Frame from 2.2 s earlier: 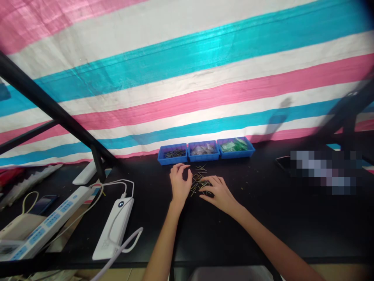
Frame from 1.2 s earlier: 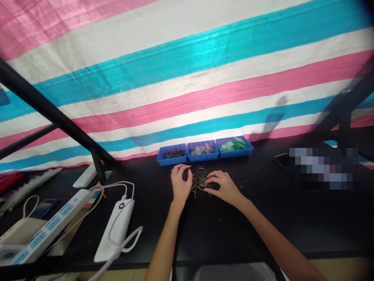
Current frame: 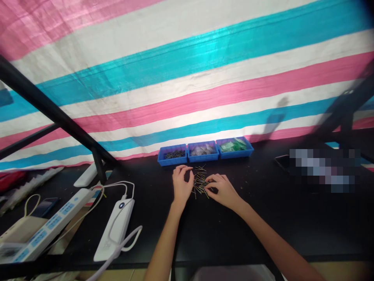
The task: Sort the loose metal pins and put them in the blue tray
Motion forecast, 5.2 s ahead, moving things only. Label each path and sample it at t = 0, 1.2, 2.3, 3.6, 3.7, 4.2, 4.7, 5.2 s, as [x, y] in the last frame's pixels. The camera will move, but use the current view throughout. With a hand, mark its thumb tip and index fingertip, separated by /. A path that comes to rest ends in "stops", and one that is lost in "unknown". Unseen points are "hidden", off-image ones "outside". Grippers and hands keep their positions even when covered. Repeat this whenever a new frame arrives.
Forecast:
thin metal pin: [206, 193] [207, 178] [189, 167] hidden hidden hidden hidden hidden
left hand: [191, 172]/[193, 169] [207, 181]/[207, 180] [189, 169]/[188, 168] [190, 169]/[191, 166] [192, 170]/[193, 167] [194, 172]/[196, 169] [197, 174]/[199, 171] [202, 174]/[206, 177]
right hand: [207, 189]/[206, 191] [211, 177]/[210, 178] [209, 180]/[207, 181] [210, 184]/[210, 184] [210, 183]/[210, 184] [210, 187]/[208, 182] [212, 186]/[213, 187] [214, 186]/[214, 189]

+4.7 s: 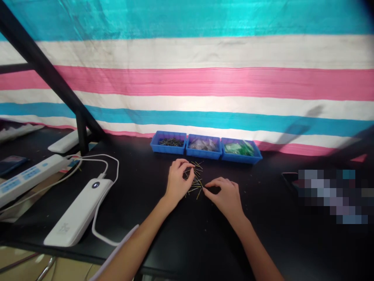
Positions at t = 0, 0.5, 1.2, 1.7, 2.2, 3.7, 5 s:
thin metal pin: [201, 184] [204, 184] [208, 178] [207, 175] [203, 178] hidden hidden
left hand: [192, 170]/[195, 167] [199, 172]/[202, 176] [208, 180]/[207, 180] [204, 175]/[205, 175] [214, 190]/[214, 188] [189, 172]/[190, 164] [184, 168]/[186, 162]
right hand: [206, 188]/[207, 188] [208, 188]/[207, 191] [208, 186]/[206, 185] [214, 179]/[211, 179] [207, 181]/[203, 183] [204, 189]/[205, 192] [201, 190]/[201, 193]

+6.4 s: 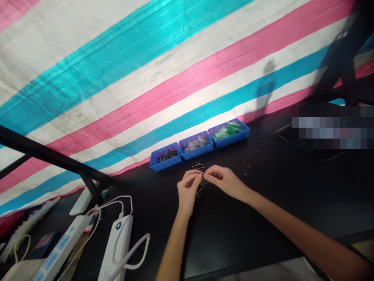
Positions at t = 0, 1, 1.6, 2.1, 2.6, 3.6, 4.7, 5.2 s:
thin metal pin: [203, 174] [201, 173] [203, 177] [203, 174] [182, 169] hidden hidden hidden
left hand: [202, 176]/[204, 177] [199, 176]/[200, 175] [211, 183]/[211, 182] [204, 179]/[204, 177] [183, 170]/[182, 168] [194, 176]/[194, 177] [198, 181]/[200, 178] [196, 178]/[197, 175]
right hand: [206, 175]/[206, 179] [206, 176]/[204, 176] [205, 177]/[203, 179] [206, 174]/[204, 173] [208, 181]/[203, 180] [210, 186]/[204, 186] [210, 187]/[205, 190] [207, 191]/[207, 190]

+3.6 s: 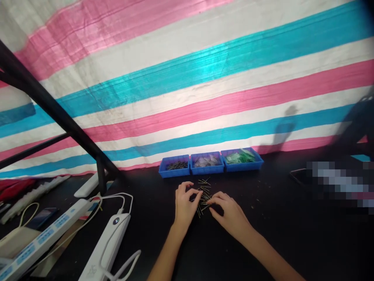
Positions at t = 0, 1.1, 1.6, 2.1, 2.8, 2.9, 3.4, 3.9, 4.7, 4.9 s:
thin metal pin: hidden hidden hidden hidden [208, 195] [209, 195] [207, 199] [212, 193] [207, 193] [193, 177]
left hand: [200, 192]/[200, 194] [204, 198]/[207, 196] [202, 195]/[203, 193] [202, 195]/[205, 192] [206, 194]/[206, 192] [207, 194]/[207, 195] [208, 195]/[207, 195] [211, 197]/[209, 195] [206, 194]/[205, 192] [192, 180]/[190, 177]
right hand: [214, 208]/[208, 205] [214, 208]/[208, 210] [209, 212]/[209, 211] [211, 208]/[212, 208] [211, 197]/[209, 200] [210, 197]/[207, 201] [208, 202]/[204, 205] [215, 192]/[212, 192] [214, 194]/[211, 196] [215, 193]/[211, 191]

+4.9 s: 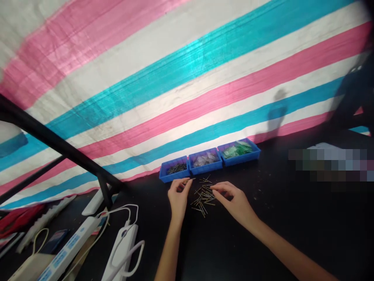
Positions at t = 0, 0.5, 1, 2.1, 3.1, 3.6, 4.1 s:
left hand: [191, 182]/[189, 179] [191, 167]/[178, 160] [210, 195]/[198, 182] [204, 193]/[204, 194] [204, 199]/[205, 209] [199, 198]/[199, 209] [196, 196]/[198, 204]
right hand: [216, 192]/[211, 190] [219, 187]/[215, 185] [217, 189]/[209, 187] [218, 188]/[211, 190] [219, 189]/[214, 189] [218, 189]/[213, 190] [226, 182]/[226, 191]

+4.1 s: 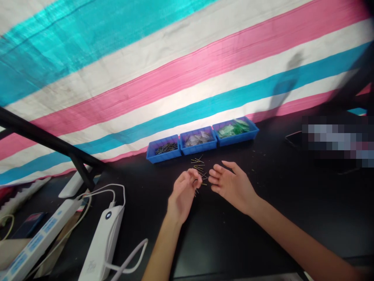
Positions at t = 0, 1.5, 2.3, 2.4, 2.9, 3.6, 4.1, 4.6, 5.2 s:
thin metal pin: hidden hidden hidden hidden hidden hidden hidden [199, 186] [203, 175]
left hand: [187, 178]/[189, 187] [182, 171]/[188, 178] [172, 172]/[181, 175] [174, 173]/[184, 177] [178, 173]/[188, 178] [178, 173]/[186, 179] [175, 172]/[181, 176] [180, 173]/[187, 178] [192, 175]/[196, 180]
right hand: [221, 163]/[221, 173] [230, 162]/[206, 168] [204, 196]/[193, 188] [203, 199]/[188, 190] [202, 196]/[190, 189] [205, 199]/[195, 188] [206, 192]/[198, 186] [207, 188]/[202, 188] [212, 178]/[204, 174]

